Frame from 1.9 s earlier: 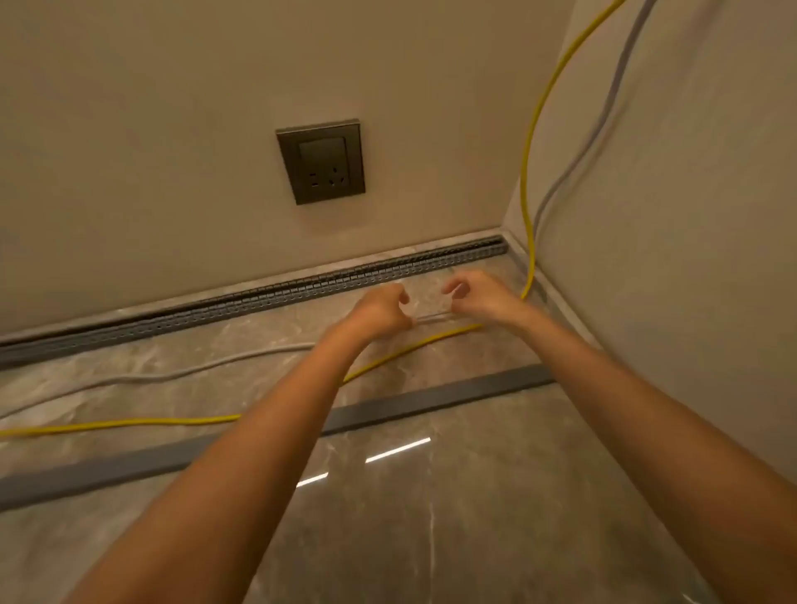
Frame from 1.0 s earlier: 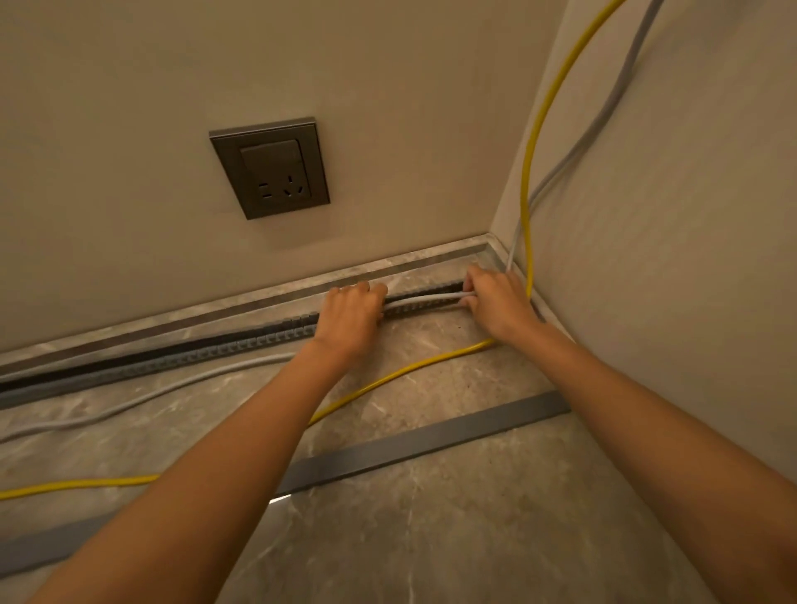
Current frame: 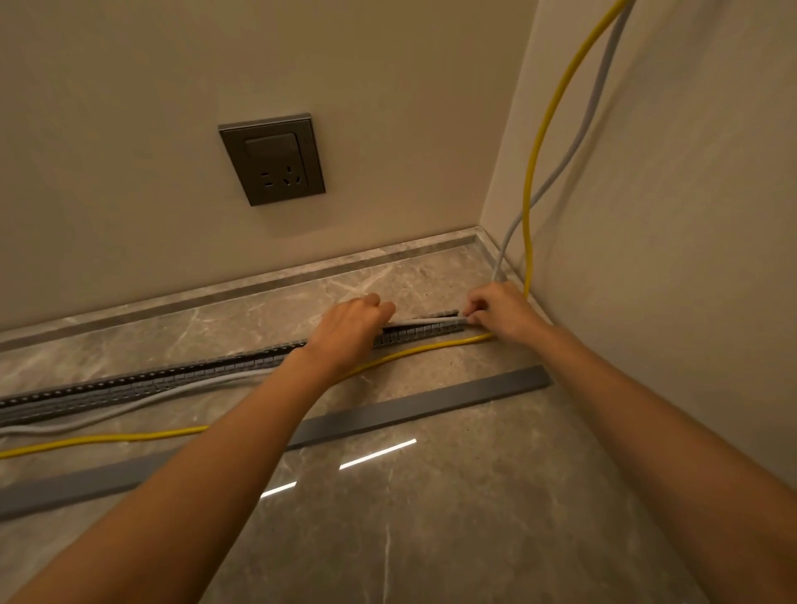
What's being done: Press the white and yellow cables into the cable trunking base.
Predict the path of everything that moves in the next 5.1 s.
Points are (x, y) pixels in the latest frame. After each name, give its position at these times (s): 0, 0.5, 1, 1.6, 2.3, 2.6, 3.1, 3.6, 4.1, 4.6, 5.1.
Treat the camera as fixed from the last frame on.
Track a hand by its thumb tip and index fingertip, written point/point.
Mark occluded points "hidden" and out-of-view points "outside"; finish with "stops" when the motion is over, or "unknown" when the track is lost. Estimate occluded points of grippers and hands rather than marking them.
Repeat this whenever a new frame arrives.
white cable: (421, 321) (419, 323) (418, 323) (291, 348) (298, 346) (301, 346) (425, 322) (429, 318) (399, 322) (318, 333) (158, 375)
yellow cable: (417, 349) (417, 349) (424, 346) (419, 319) (416, 324) (407, 325) (308, 344) (392, 326) (369, 328) (312, 340) (300, 344)
slotted gray cable trunking base: (243, 364) (243, 363) (238, 363) (235, 364) (242, 366) (239, 364) (235, 362) (229, 365) (204, 371) (179, 376) (150, 385)
left hand: (375, 320)/(381, 315) (359, 326)/(366, 322) (373, 333)/(380, 314) (368, 336)/(380, 318) (371, 332)/(378, 323) (348, 374)/(361, 359) (383, 328)/(389, 316) (361, 332)/(369, 320) (330, 336)/(330, 333) (283, 357)/(272, 334) (260, 351)/(259, 349)
right hand: (468, 317)/(464, 316) (469, 323)/(468, 317) (464, 336)/(464, 334) (468, 300)/(463, 306) (468, 317)/(461, 317) (468, 315)/(464, 316) (465, 313)/(464, 306) (460, 311)/(461, 309) (449, 301)/(446, 288) (338, 330)/(329, 324) (328, 330)/(315, 334)

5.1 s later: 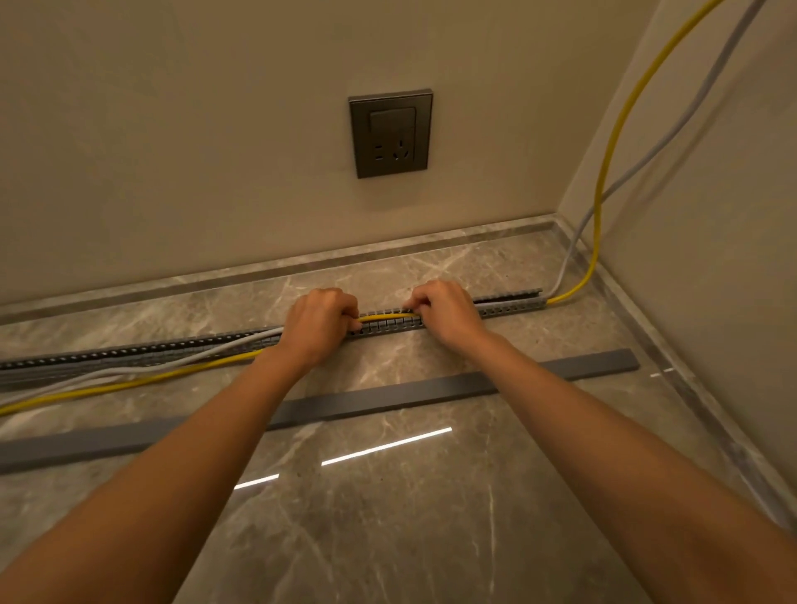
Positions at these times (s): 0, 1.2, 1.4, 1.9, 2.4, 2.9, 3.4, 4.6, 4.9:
white cable: (268, 333) (383, 323) (393, 321) (329, 325) (327, 326) (229, 343) (170, 356) (153, 352) (342, 332)
yellow cable: (384, 316) (292, 333) (294, 331) (341, 324) (357, 322) (341, 327) (300, 326) (211, 344) (234, 343)
slotted gray cable trunking base: (255, 342) (269, 344) (280, 344) (311, 340) (327, 338) (230, 350) (287, 339) (308, 339) (334, 337)
left hand: (357, 318)/(354, 316) (360, 318)/(358, 315) (360, 319)/(358, 314) (405, 324)/(414, 311) (418, 323)/(425, 307) (298, 341)/(298, 319) (255, 334)/(269, 323) (277, 334)/(283, 323) (295, 328)/(302, 317)
right hand: (420, 302)/(405, 305) (405, 318)/(397, 309) (425, 313)/(417, 310) (455, 323)/(436, 299) (491, 313)/(476, 305) (373, 323)/(361, 308) (324, 325)/(325, 320) (344, 328)/(333, 322) (381, 329)/(376, 326)

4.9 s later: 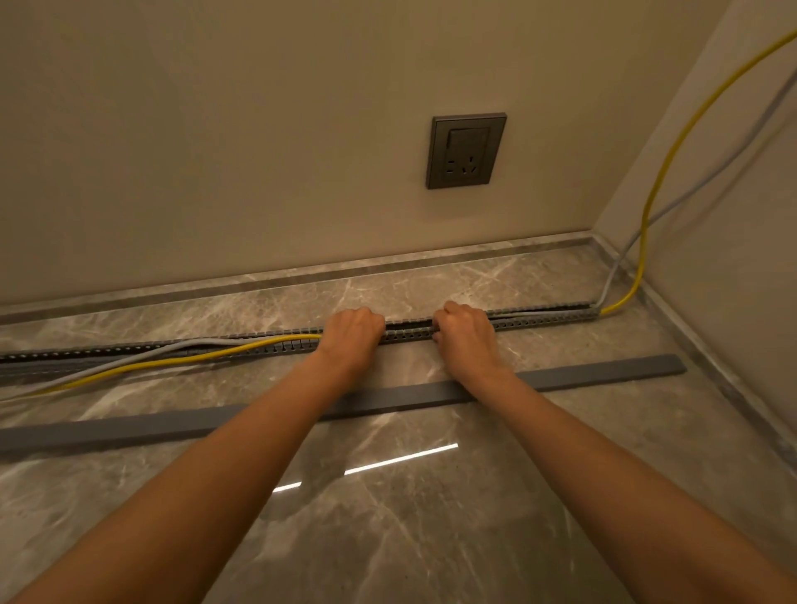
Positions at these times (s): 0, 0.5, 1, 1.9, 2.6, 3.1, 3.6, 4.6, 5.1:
white cable: (408, 330) (490, 319) (452, 330) (227, 328) (239, 321) (235, 324) (124, 341) (327, 322) (314, 324)
yellow cable: (309, 336) (317, 337) (329, 340) (327, 324) (239, 326) (246, 327) (234, 328) (144, 346) (222, 339)
slotted gray cable trunking base: (401, 334) (403, 333) (335, 345) (327, 331) (327, 321) (249, 335) (230, 337) (238, 338) (224, 344)
left hand: (368, 323)/(370, 315) (383, 330)/(389, 329) (303, 339)/(307, 331) (302, 327)/(311, 317) (306, 320)/(317, 310) (213, 326)/(216, 314) (199, 325)/(210, 319) (206, 335)/(216, 330) (187, 341)/(208, 327)
right hand: (445, 328)/(439, 326) (434, 328)/(420, 322) (399, 332)/(390, 320) (363, 315)/(363, 312) (351, 311)/(341, 303) (283, 326)/(272, 314) (259, 324)/(261, 321) (266, 324)/(267, 323) (256, 325)/(255, 322)

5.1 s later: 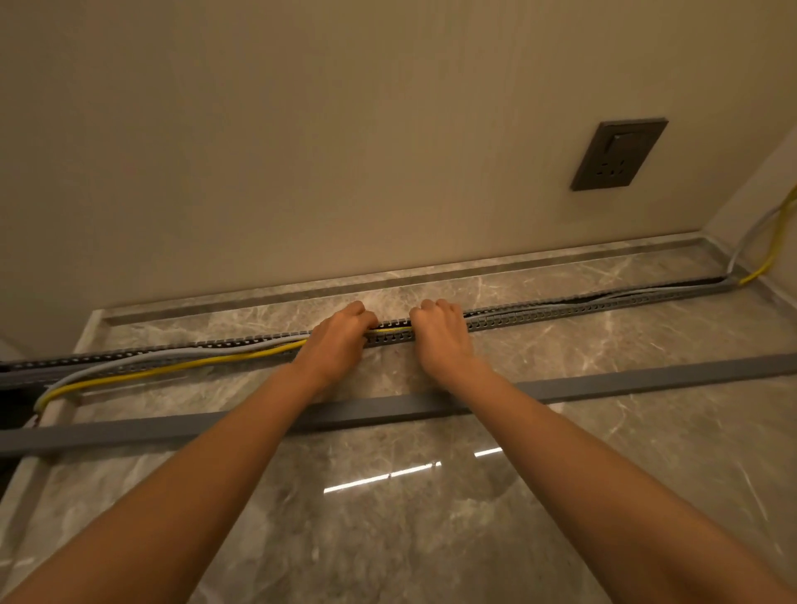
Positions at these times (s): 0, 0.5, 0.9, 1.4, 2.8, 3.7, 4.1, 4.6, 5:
white cable: (479, 318) (314, 337) (198, 338) (209, 344) (330, 340) (314, 344) (310, 345) (303, 347) (309, 347)
yellow cable: (389, 331) (314, 342) (311, 337) (320, 339) (212, 352) (207, 348) (207, 343) (209, 345) (214, 353)
slotted gray cable trunking base: (391, 336) (405, 332) (400, 332) (409, 332) (431, 333) (338, 344) (334, 344) (326, 346) (327, 346)
left hand: (359, 333)/(371, 321) (273, 375)/(290, 346) (274, 340)/(284, 334) (292, 337)/(291, 328) (285, 349)/(292, 338) (149, 384)/(154, 375) (172, 340)/(185, 333) (160, 358)/(166, 355) (180, 342)/(192, 343)
right hand: (425, 318)/(415, 317) (343, 334)/(334, 325) (335, 331)/(339, 328) (347, 335)/(344, 328) (380, 335)/(369, 324) (235, 345)/(236, 338) (235, 344)/(236, 340) (242, 343)/(236, 334) (227, 352)/(242, 342)

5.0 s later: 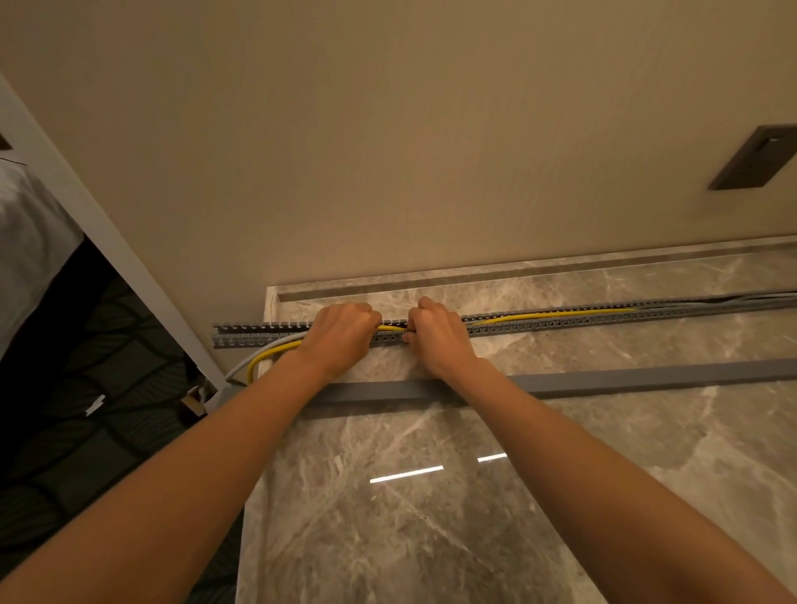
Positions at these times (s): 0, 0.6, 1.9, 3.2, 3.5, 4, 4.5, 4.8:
white cable: (486, 326) (322, 330) (378, 330) (391, 329) (401, 330) (455, 326) (482, 326) (483, 327)
yellow cable: (392, 329) (330, 334) (266, 324) (281, 327) (391, 327) (347, 329) (484, 319) (474, 321)
slotted gray cable trunking base: (504, 325) (482, 327) (429, 331) (447, 330) (451, 332) (476, 330) (515, 327) (566, 322)
left hand: (368, 317)/(369, 319) (285, 325)/(294, 298) (223, 333)/(229, 320) (249, 330)/(252, 320) (246, 329)/(254, 329) (282, 327)/(287, 320) (364, 318)/(369, 312) (445, 320)/(449, 312)
right hand: (407, 328)/(413, 320) (360, 325)/(354, 313) (304, 325)/(305, 323) (316, 323)/(309, 324) (318, 332)/(318, 336) (375, 330)/(367, 316) (421, 343)/(407, 324) (500, 333)/(485, 313)

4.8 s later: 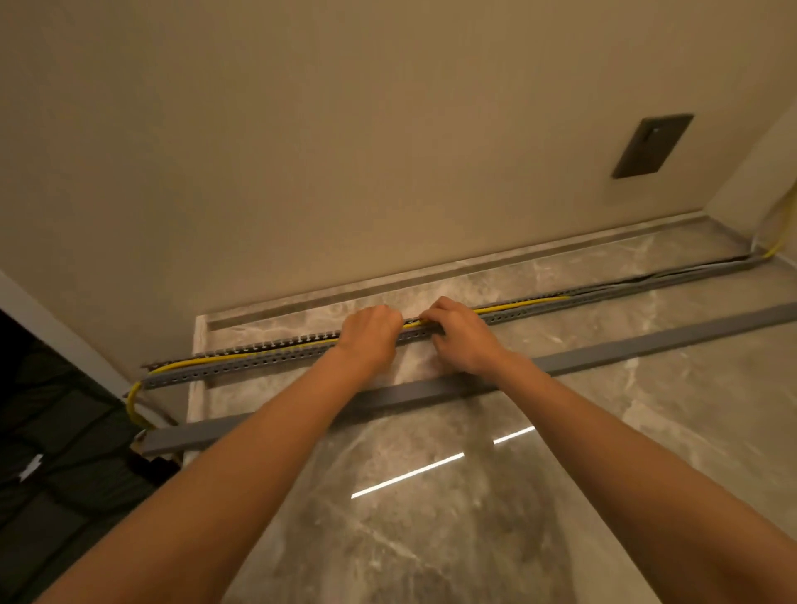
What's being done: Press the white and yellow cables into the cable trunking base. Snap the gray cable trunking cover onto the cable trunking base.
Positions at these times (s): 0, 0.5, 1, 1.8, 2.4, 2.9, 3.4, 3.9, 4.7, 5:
white cable: (417, 330) (463, 321) (606, 289) (553, 301) (654, 282) (689, 273) (721, 268) (702, 274) stops
yellow cable: (412, 325) (510, 309) (304, 349) (570, 294) (611, 287) (752, 259) (743, 260) (745, 254) stops
slotted gray cable trunking base: (492, 316) (533, 309) (523, 308) (547, 307) (624, 290) (615, 293) (640, 288) (642, 289) (647, 287) (656, 282)
gray cable trunking cover: (461, 385) (461, 385) (461, 385) (461, 385) (461, 385) (461, 385) (461, 385) (513, 368) (506, 339) (514, 337)
left hand: (380, 328)/(385, 319) (441, 319)/(433, 315) (506, 307)/(500, 300) (520, 302)/(510, 295) (603, 283)/(586, 284) (641, 280)/(626, 276) (678, 272)/(663, 268) (761, 328)/(729, 309) (721, 285)/(708, 268) (731, 275)/(716, 257)
right hand: (436, 334)/(422, 316) (485, 326)/(461, 312) (548, 305)/(523, 301) (578, 308)/(553, 300) (692, 278)/(665, 271) (729, 273)/(702, 265) (750, 285)/(720, 269) (785, 326)/(765, 306) (756, 278)/(750, 272) (747, 270)/(746, 263)

